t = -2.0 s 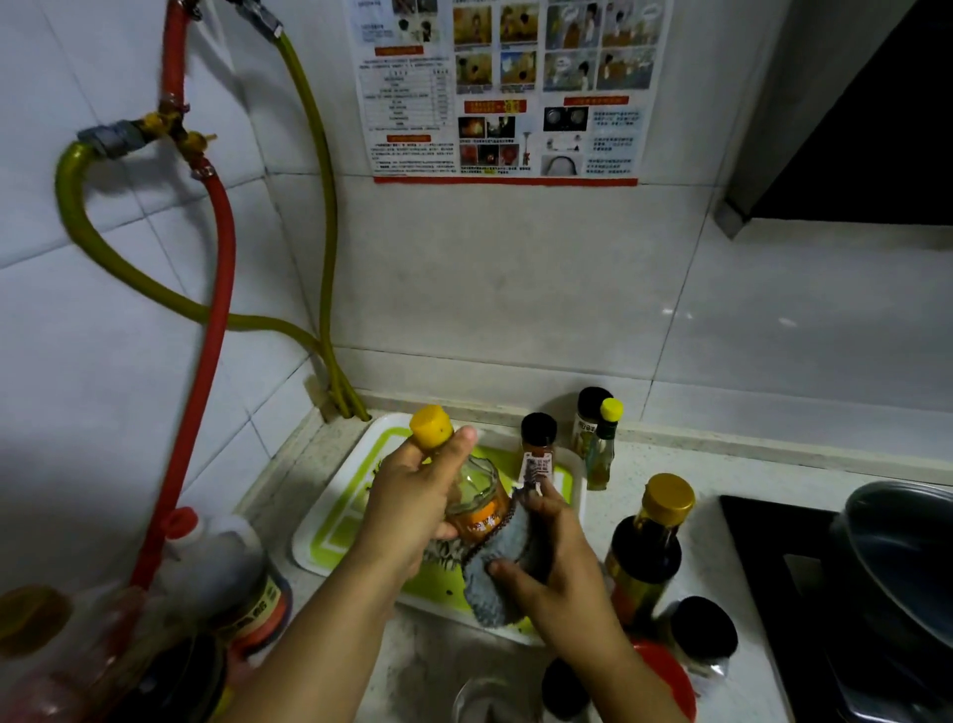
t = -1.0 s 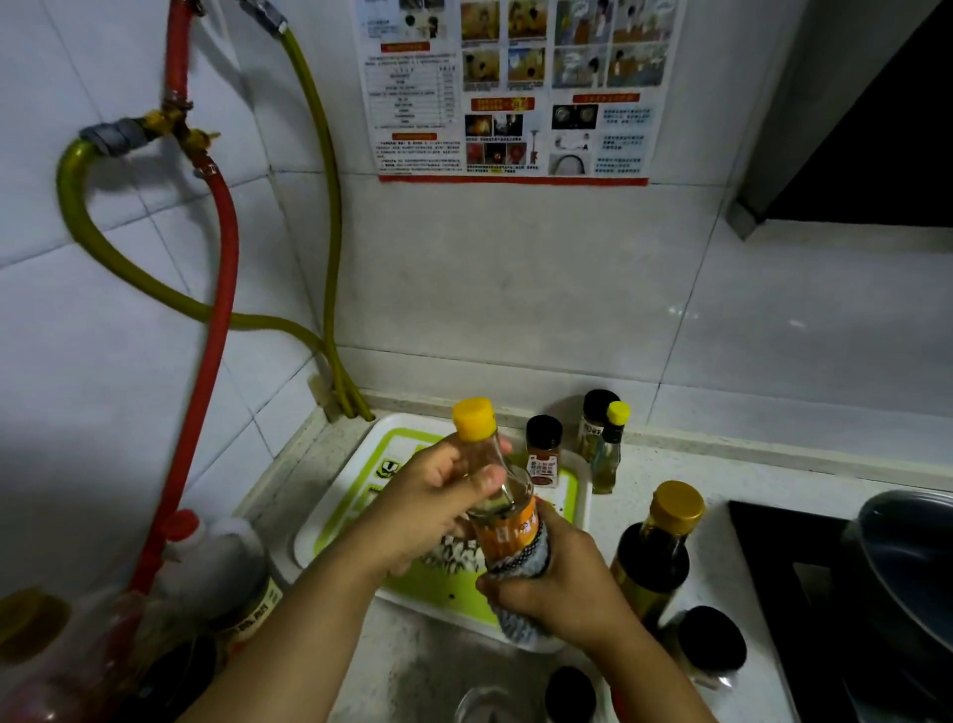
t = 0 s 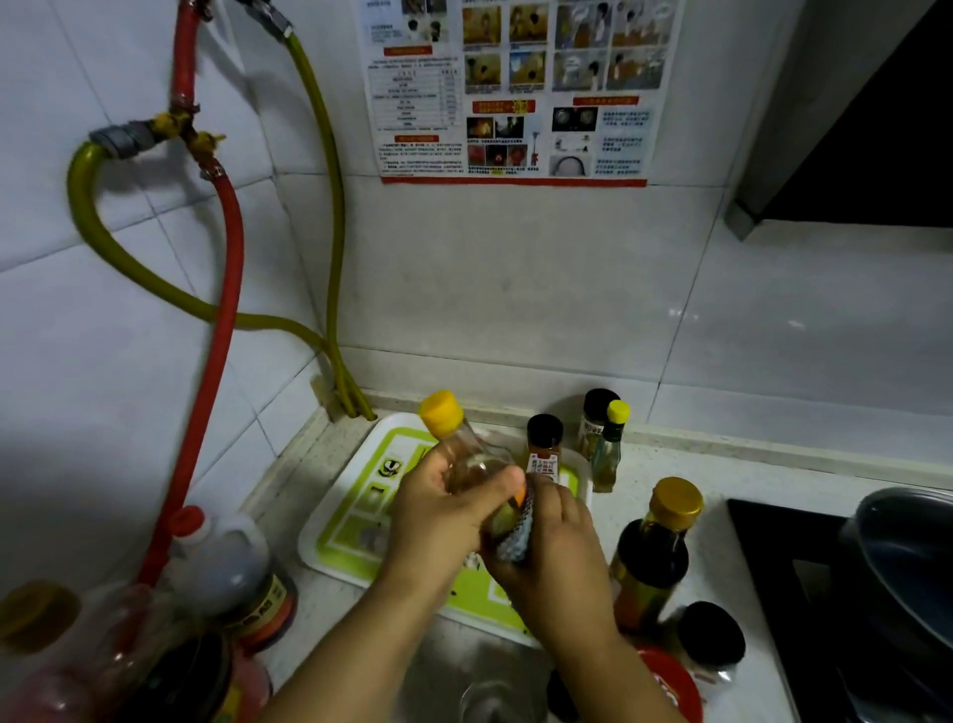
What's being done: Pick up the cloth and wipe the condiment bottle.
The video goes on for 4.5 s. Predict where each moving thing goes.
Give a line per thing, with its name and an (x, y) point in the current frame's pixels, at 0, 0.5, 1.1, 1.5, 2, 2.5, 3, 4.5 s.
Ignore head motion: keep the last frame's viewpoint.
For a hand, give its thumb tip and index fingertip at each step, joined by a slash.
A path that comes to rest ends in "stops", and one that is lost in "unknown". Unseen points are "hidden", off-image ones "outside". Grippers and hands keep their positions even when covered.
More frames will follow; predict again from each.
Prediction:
grey cleaning cloth: (517, 537) (531, 556) (538, 579) (527, 552) (599, 514) (583, 540) (582, 563) (569, 514)
clear bottle with yellow cap and orange label: (482, 477) (498, 493) (508, 496) (505, 478) (486, 509) (510, 541) (519, 550) (518, 508)
left hand: (519, 472)/(501, 450) (520, 537)/(518, 472) (525, 544)/(533, 485) (547, 497)/(523, 466) (517, 539)/(511, 485) (548, 536)/(540, 504) (563, 561)/(552, 500) (513, 563)/(506, 490)
right hand: (477, 542)/(515, 470) (475, 556)/(488, 486) (483, 582)/(489, 507) (479, 558)/(491, 490) (585, 481)/(566, 466) (615, 487)/(530, 473) (564, 497)/(541, 456) (569, 451)/(568, 407)

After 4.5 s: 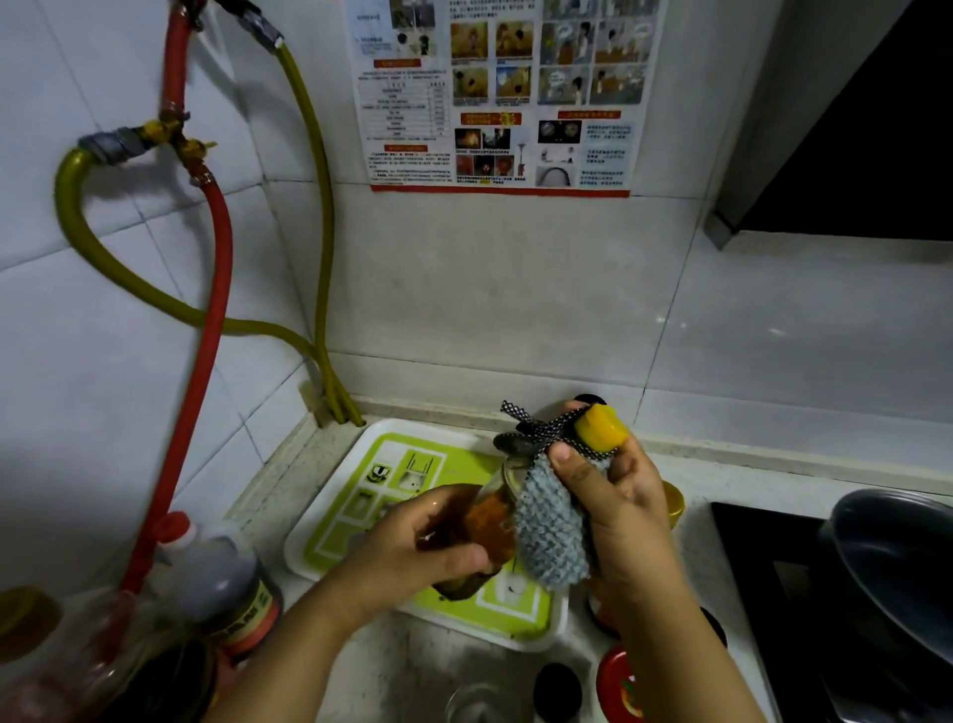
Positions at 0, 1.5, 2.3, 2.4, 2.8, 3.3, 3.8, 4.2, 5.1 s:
grey cleaning cloth: (552, 514) (499, 583) (544, 592) (540, 570) (540, 570) (509, 547) (476, 538) (502, 605) (464, 605)
clear bottle with yellow cap and orange label: (503, 510) (479, 426) (492, 488) (494, 486) (488, 499) (449, 503) (407, 505) (380, 582) (290, 650)
left hand: (498, 564)/(493, 493) (512, 479)/(496, 435) (499, 463)/(494, 430) (494, 447)/(498, 425) (483, 428)/(489, 416) (431, 434)/(429, 441) (388, 455)/(386, 455) (393, 556)/(392, 528) (328, 614)/(295, 584)
right hand: (553, 453)/(552, 411) (476, 538)/(482, 477) (498, 590)/(493, 501) (489, 569)/(494, 495) (485, 576)/(488, 505) (467, 552)/(502, 468) (469, 583)/(448, 542) (499, 550)/(493, 531) (471, 538)/(468, 542)

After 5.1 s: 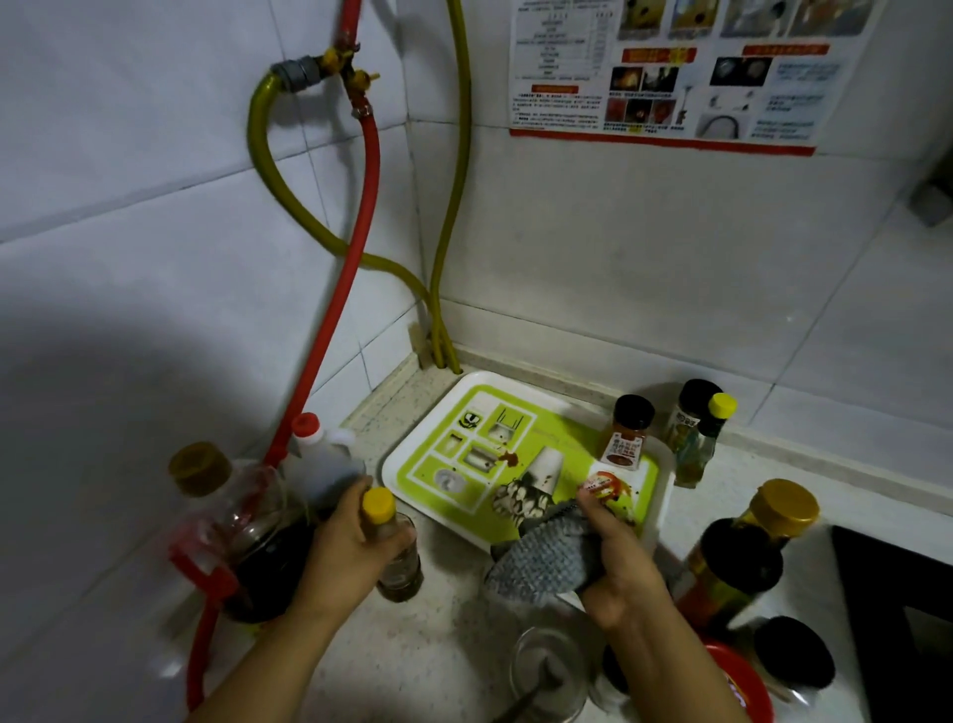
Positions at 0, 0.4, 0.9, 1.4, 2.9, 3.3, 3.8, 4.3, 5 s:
grey cleaning cloth: (548, 556) (577, 518) (618, 481) (664, 486) (655, 494) (650, 480) (668, 499) (663, 496) (654, 483)
clear bottle with yellow cap and orange label: (392, 552) (389, 537) (387, 519) stops
red spice jar with black lid: (627, 434) (627, 434) (627, 434) (627, 434) (611, 456) (602, 427) (615, 451) (616, 470) (612, 471)
left hand: (424, 531)/(398, 498) (501, 485)/(495, 439) (587, 481)/(616, 475) (621, 422)/(617, 401) (621, 490)/(645, 402) (628, 443)/(615, 369) (613, 478)/(626, 391) (636, 488)/(615, 411) (637, 453)/(628, 418)
right hand: (564, 496)/(560, 499) (565, 512)/(593, 475) (594, 506)/(665, 422) (645, 492)/(676, 456) (622, 497)/(642, 428) (625, 497)/(664, 421) (599, 517)/(661, 438) (633, 513)/(657, 434) (600, 513)/(662, 424)

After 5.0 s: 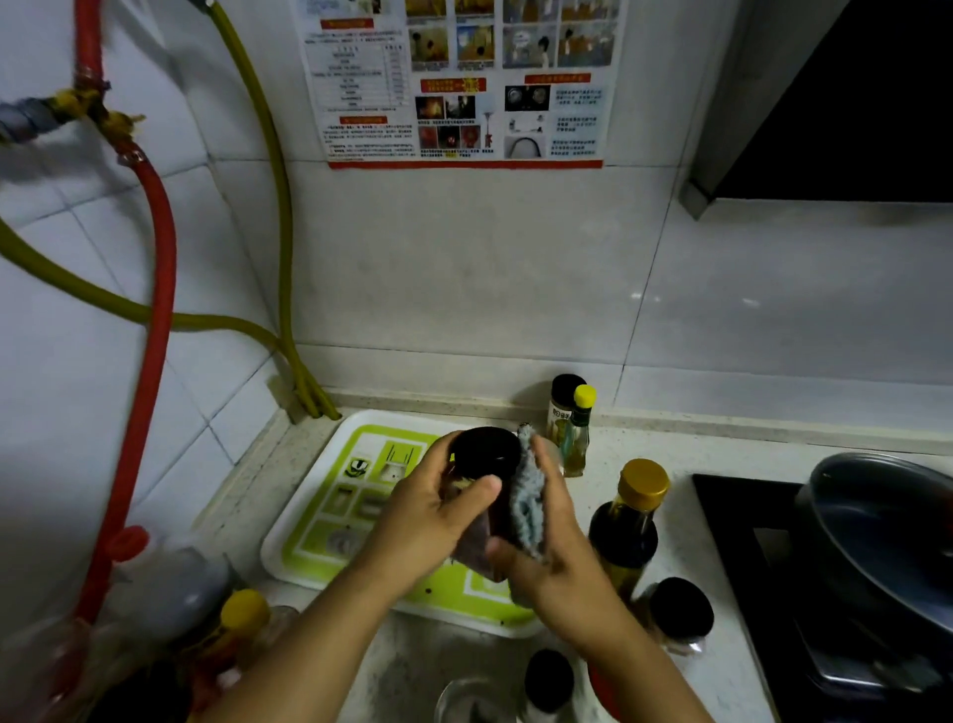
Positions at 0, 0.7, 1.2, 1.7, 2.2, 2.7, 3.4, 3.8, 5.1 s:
grey cleaning cloth: (527, 499) (522, 514) (542, 520) (504, 505) (494, 500) (499, 517) (500, 565) (483, 563) (515, 555)
red spice jar with black lid: (485, 499) (474, 499) (485, 507) (457, 490) (450, 464) (459, 464) (421, 519) (343, 686) hidden
left hand: (505, 475)/(492, 440) (494, 451)/(464, 440) (494, 485)/(471, 439) (465, 450)/(434, 436) (477, 438)/(437, 421) (485, 441)/(442, 423) (451, 522)/(418, 468) (383, 706)/(355, 605) (450, 548)/(425, 495)
right hand: (483, 546)/(523, 438) (518, 536)/(510, 455) (519, 541)/(512, 460) (493, 545)/(489, 481) (472, 545)/(458, 495) (471, 554)/(454, 518) (475, 584)/(477, 541) (457, 608)/(466, 523) (490, 567)/(491, 504)

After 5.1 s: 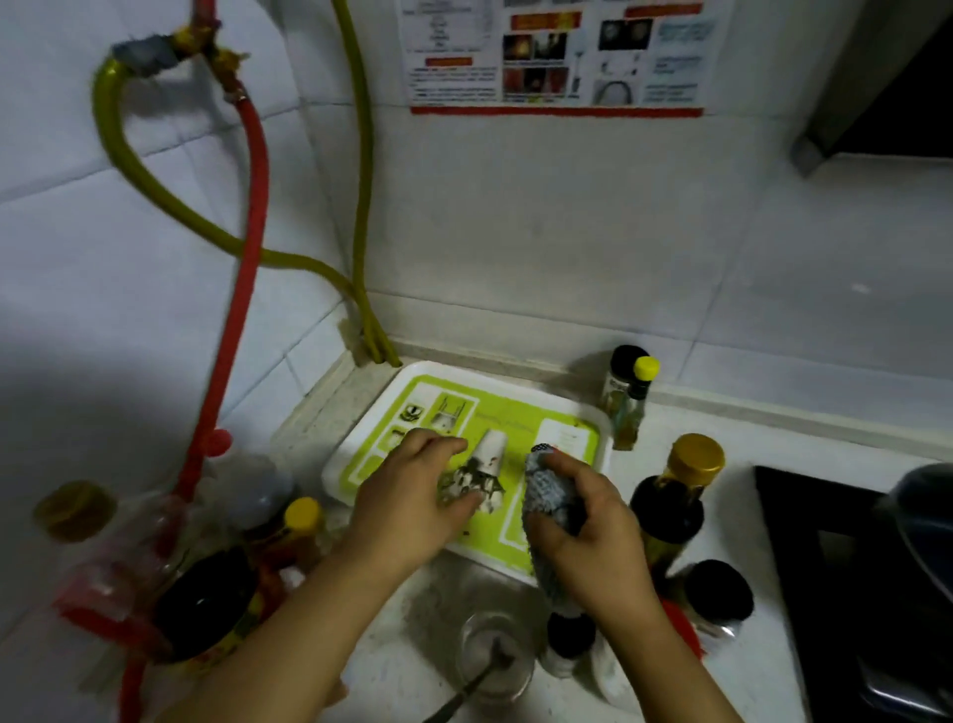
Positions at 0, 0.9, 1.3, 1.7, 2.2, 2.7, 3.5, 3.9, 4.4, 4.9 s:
grey cleaning cloth: (551, 507) (617, 475) (627, 472) (587, 453) (536, 480) (556, 498) (545, 509) (538, 507) (515, 498) (522, 512)
small slim bottle with yellow cap and teal label: (633, 405) (630, 407) (623, 383) (547, 421) (496, 444) (514, 454) (497, 450) (499, 444) (484, 434) (485, 447)
left hand: (489, 491)/(470, 440) (635, 396)/(650, 369) (619, 368)/(627, 343) (557, 413)/(573, 376) (520, 453)/(512, 413) (517, 434)/(510, 379) (510, 428)/(480, 409) (515, 442)/(518, 420) (505, 420)/(492, 412) (512, 437)/(490, 433)
right hand: (525, 514)/(533, 456) (590, 477)/(601, 435) (601, 487)/(617, 433) (562, 456)/(606, 398) (514, 496)/(536, 419) (530, 517)/(536, 452) (500, 533)/(535, 442) (501, 542)/(540, 440) (489, 524)/(530, 436) (508, 527)/(517, 455)

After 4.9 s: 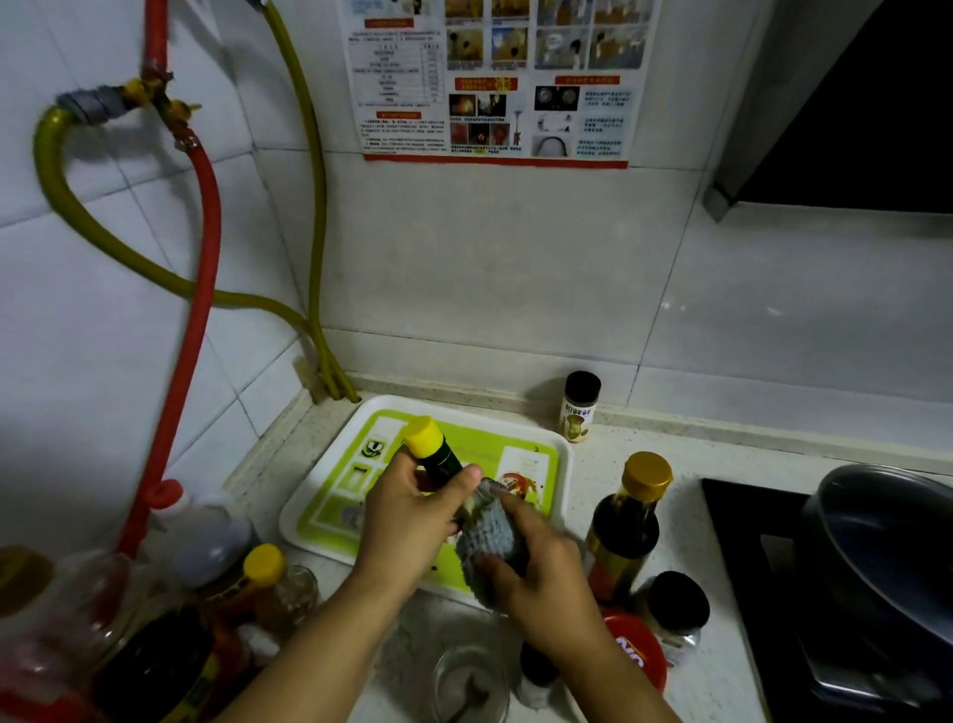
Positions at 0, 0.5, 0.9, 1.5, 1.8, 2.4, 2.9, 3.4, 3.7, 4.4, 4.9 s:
grey cleaning cloth: (490, 540) (484, 545) (501, 555) (509, 554) (500, 550) (503, 541) (493, 559) (486, 574) (481, 582) (490, 586) (538, 549)
small slim bottle with yellow cap and teal label: (451, 477) (457, 474) (457, 488) (461, 494) (454, 486) (460, 493) (426, 506) (365, 615) (350, 659) (351, 672) (366, 670)
left hand: (476, 465)/(455, 463) (492, 476)/(464, 462) (469, 468)/(459, 468) (468, 505)/(473, 471) (468, 474)/(458, 462) (485, 496)/(486, 473) (438, 496)/(434, 484) (384, 606)/(380, 575) (368, 647)/(360, 628) (373, 669)/(347, 592) (496, 477)/(486, 445)
right hand: (477, 556)/(483, 483) (483, 545)/(472, 485) (514, 555)/(491, 504) (513, 575)/(492, 503) (508, 563)/(493, 490) (480, 567)/(489, 485) (489, 565)/(471, 540) (482, 582)/(465, 530) (482, 589)/(468, 540) (485, 593)/(478, 539) (533, 547)/(531, 500)

